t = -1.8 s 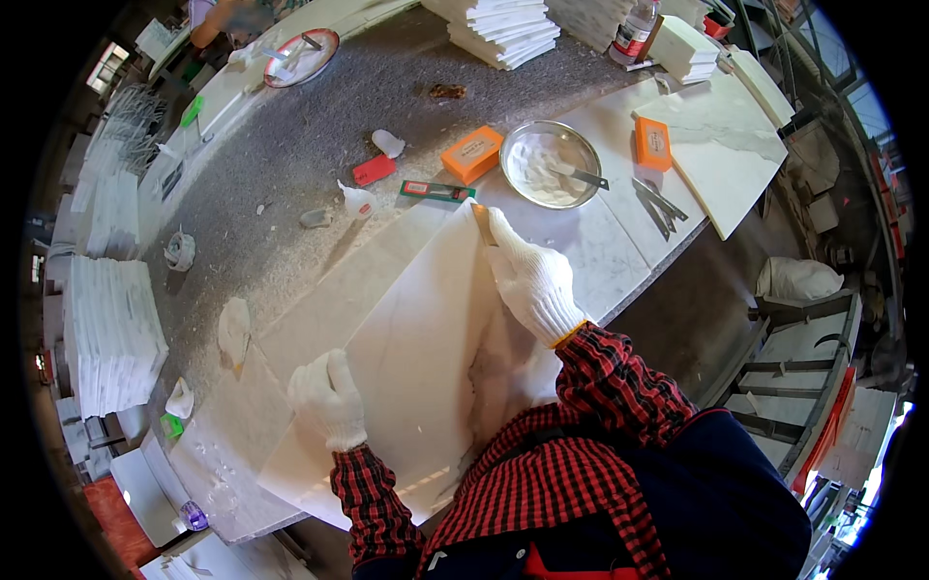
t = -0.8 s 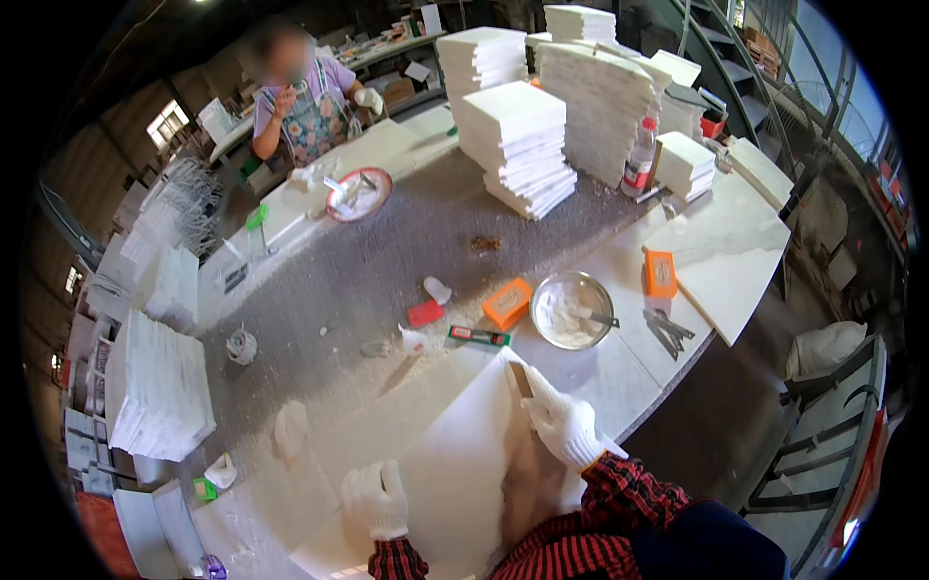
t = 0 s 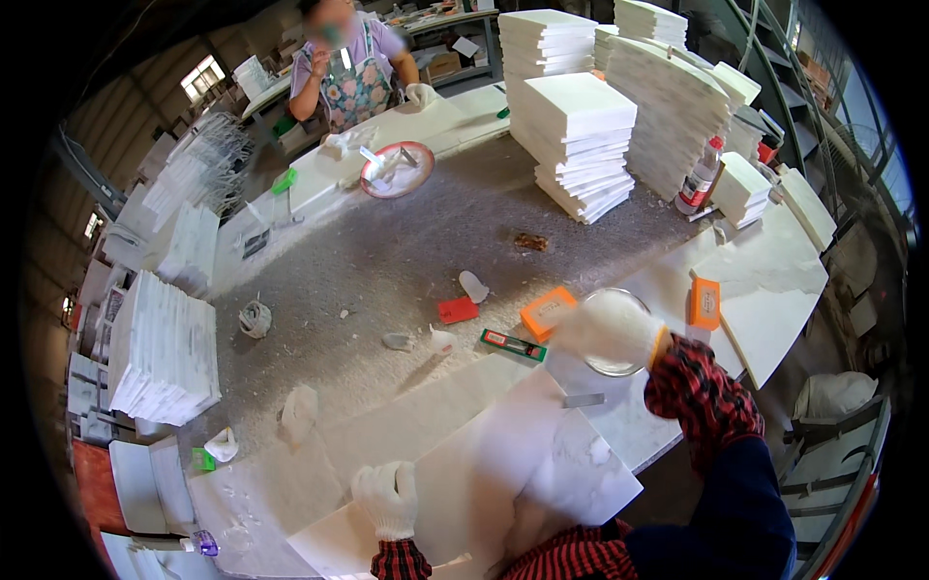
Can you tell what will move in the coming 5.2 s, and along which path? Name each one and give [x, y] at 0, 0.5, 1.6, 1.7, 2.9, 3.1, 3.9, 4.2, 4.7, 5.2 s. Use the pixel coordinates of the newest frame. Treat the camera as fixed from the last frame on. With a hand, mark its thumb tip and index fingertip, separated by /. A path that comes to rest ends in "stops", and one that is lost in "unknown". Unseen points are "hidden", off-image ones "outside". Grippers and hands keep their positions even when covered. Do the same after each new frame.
flat steel scraper blade: [584, 400] [584, 400] hidden hidden [578, 415] [568, 421] [551, 401] [548, 395] stops
left hand: [401, 468]/[401, 477] [403, 469]/[405, 479] [404, 466]/[399, 473] [406, 464]/[400, 471] [407, 452]/[402, 458] stops
right hand: [561, 338]/[567, 335] [537, 250]/[526, 227] [597, 328]/[580, 305] [615, 370]/[599, 345] [591, 412]/[588, 403] [587, 413]/[588, 405] [554, 399]/[556, 373] stops

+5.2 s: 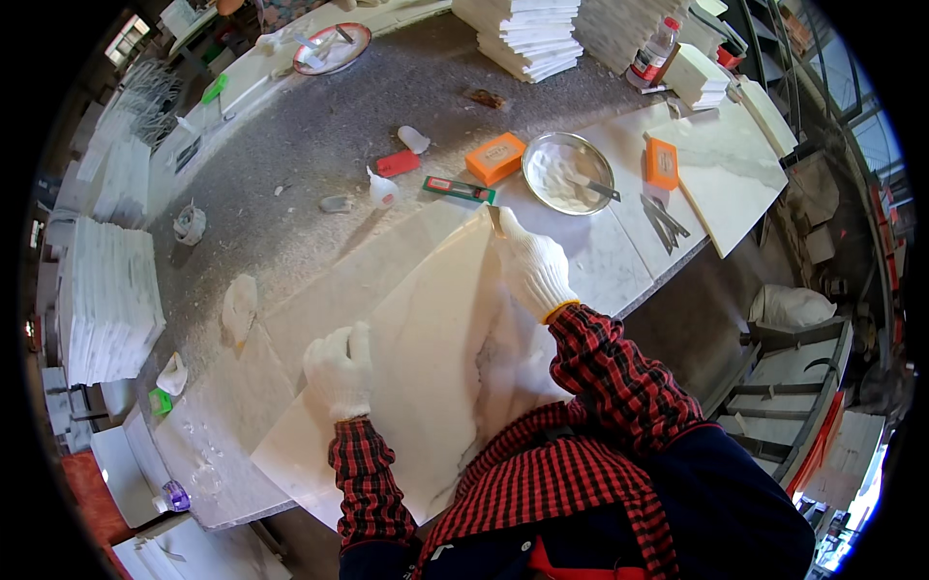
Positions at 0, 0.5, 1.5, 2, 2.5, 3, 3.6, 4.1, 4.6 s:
flat steel scraper blade: [496, 223] [492, 232] [491, 230] [494, 223] [492, 221] [488, 225] [482, 249] [480, 261] [530, 302]
left hand: [359, 326]/[355, 338] [357, 326]/[353, 335] [357, 327]/[353, 339] [356, 326]/[351, 337] [357, 327]/[353, 337] [358, 326]/[353, 338] [356, 325]/[352, 335] [356, 323]/[352, 335] [396, 322]/[365, 301]
right hand: [507, 245]/[504, 219] [502, 254]/[500, 220] [503, 247]/[494, 218] [501, 235]/[502, 211] [505, 237]/[496, 203] [500, 243]/[489, 211] [494, 265]/[484, 233] [492, 281]/[482, 245] [537, 336]/[535, 287]

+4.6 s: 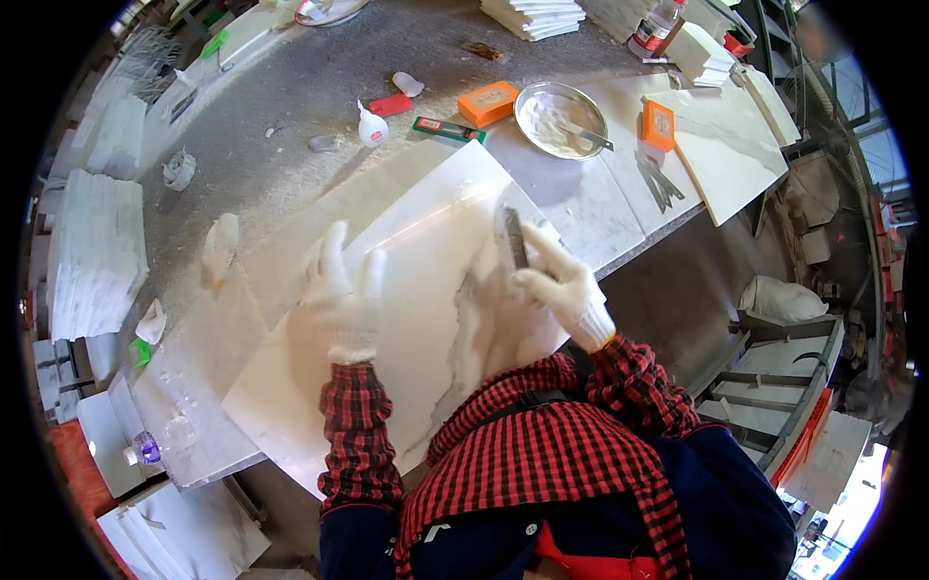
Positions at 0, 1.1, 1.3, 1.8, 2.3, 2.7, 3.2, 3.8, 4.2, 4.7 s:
large white veined marble slab: [411, 312] [411, 312] [411, 312] [419, 296] stops
flat steel scraper blade: [517, 244] [580, 246] [561, 233] [472, 191] [468, 204] [473, 201] [465, 210] [471, 206] [463, 202] [461, 195]
left hand: [376, 255]/[346, 232] [476, 227]/[472, 180] [399, 183]/[377, 151] [382, 223]/[379, 226] [380, 223]/[380, 227] [383, 223]/[380, 225] [383, 222]/[381, 230] [382, 220]/[380, 227] [430, 199]/[428, 175] [444, 182]/[435, 175]
right hand: [522, 278]/[523, 230] [583, 266]/[575, 254] [564, 252]/[559, 233] [484, 216]/[481, 182] [480, 234]/[475, 195] [485, 231]/[480, 188] [477, 239]/[471, 192] [481, 237]/[475, 195] [494, 217]/[476, 197] [490, 209]/[478, 190]

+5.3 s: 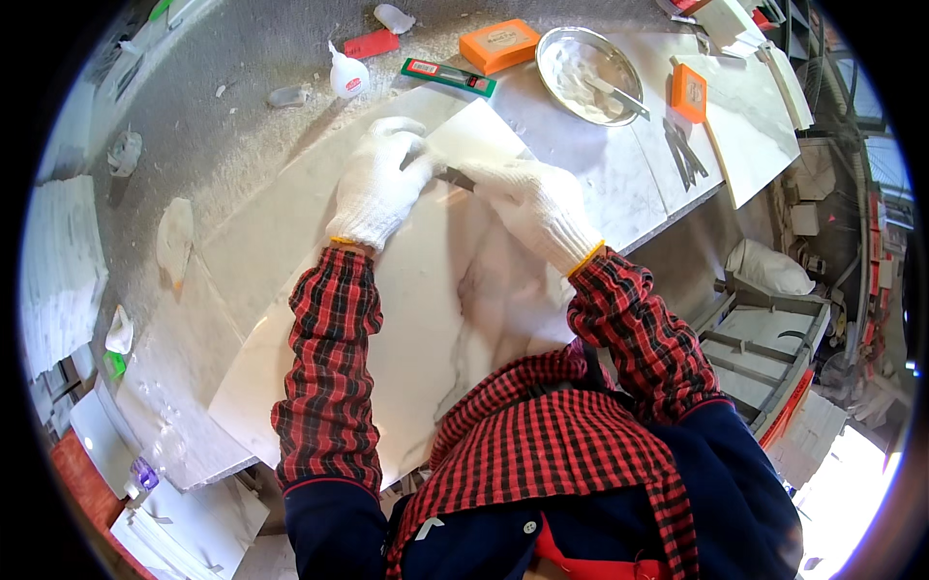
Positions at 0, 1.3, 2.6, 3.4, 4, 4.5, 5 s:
flat steel scraper blade: [457, 178] [454, 196] [617, 222] [458, 173] [534, 187] [577, 226] [582, 216]
left hand: [432, 160]/[422, 153] [432, 177]/[424, 164] [421, 202]/[409, 151] [386, 197]/[366, 157] [436, 232]/[433, 186] [415, 129]/[399, 85] [449, 162]/[421, 143]
right hand: [490, 192]/[473, 174] [475, 220]/[466, 190] [615, 248]/[593, 241] [497, 205]/[474, 166] [551, 222]/[545, 181] [585, 258]/[597, 220] [590, 247]/[595, 214]

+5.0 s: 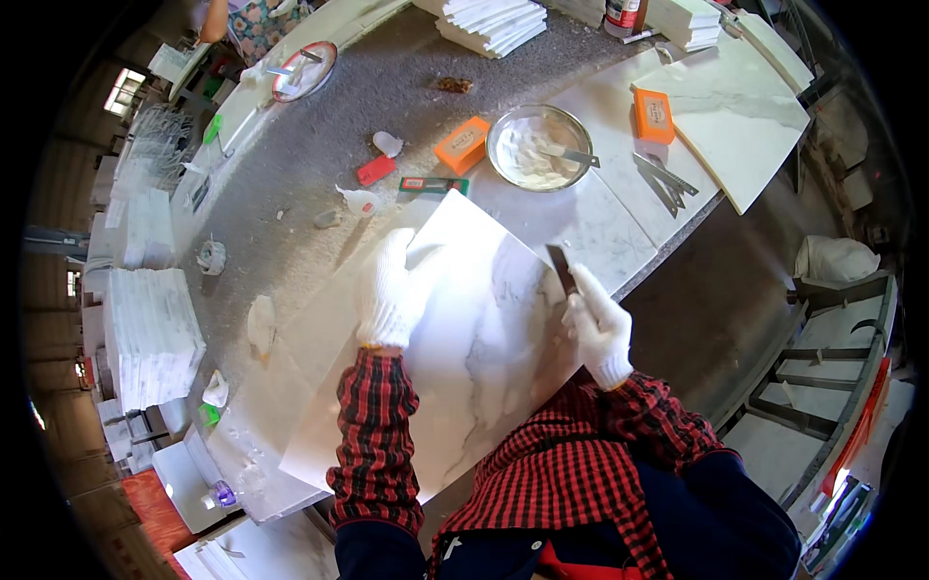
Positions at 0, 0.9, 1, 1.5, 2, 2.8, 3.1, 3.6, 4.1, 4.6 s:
large white veined marble slab: [438, 352] [458, 355] [459, 356] [461, 357] [459, 358] [460, 359] [458, 358] [460, 361] [441, 352] [451, 350]
flat steel scraper blade: [563, 274] [500, 238] [500, 237] [490, 228] [497, 227] [492, 230] [477, 216] [520, 192] [445, 231] [461, 264]
left hand: [439, 256]/[419, 245] [462, 296]/[430, 278] [462, 296]/[431, 278] [463, 299]/[433, 281] [466, 304]/[432, 280] [465, 300]/[433, 276] [464, 299]/[435, 275] [467, 296]/[429, 261] [404, 290]/[352, 255] [399, 297]/[370, 258]
right hand: [576, 299]/[575, 269] [523, 268]/[531, 267] [525, 269]/[535, 271] [516, 237]/[497, 253] [513, 228]/[503, 253] [514, 236]/[501, 255] [501, 226]/[489, 243] [525, 191]/[498, 188] [449, 192]/[461, 203] [465, 224]/[455, 244]

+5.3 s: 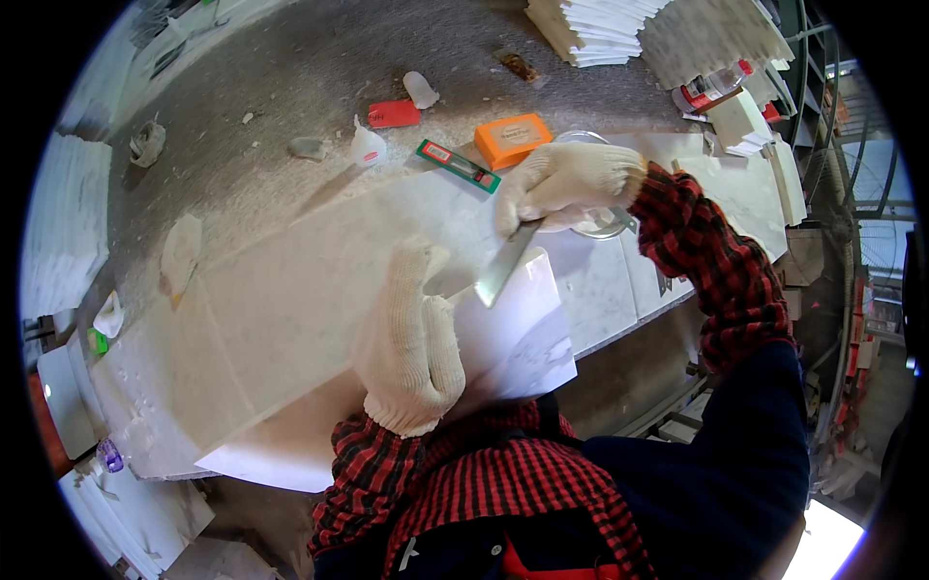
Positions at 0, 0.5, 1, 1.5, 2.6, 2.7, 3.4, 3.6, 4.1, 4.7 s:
large white veined marble slab: [457, 386] [462, 379] [462, 374] [462, 375] [400, 413] [398, 415] [367, 375] [358, 398] [291, 395] [309, 372]
flat steel scraper blade: [509, 260] [525, 271] [506, 284] [533, 280] [592, 208] stops
left hand: [420, 303]/[403, 239] [423, 306]/[418, 248] [427, 307]/[423, 252] [432, 309]/[428, 258] [438, 262]/[440, 218] [437, 263]/[439, 220] [254, 458]/[257, 444] [239, 481]/[238, 462] [121, 489]/[110, 495] [126, 423]/[113, 404]
right hand: [519, 220]/[498, 238] [530, 231]/[508, 248] [524, 238]/[506, 252] [552, 235]/[533, 249] [521, 269]/[537, 229] [498, 274]/[519, 237] [529, 239]/[525, 227] [511, 278]/[527, 242] [660, 313]/[645, 253] [640, 300]/[611, 265]

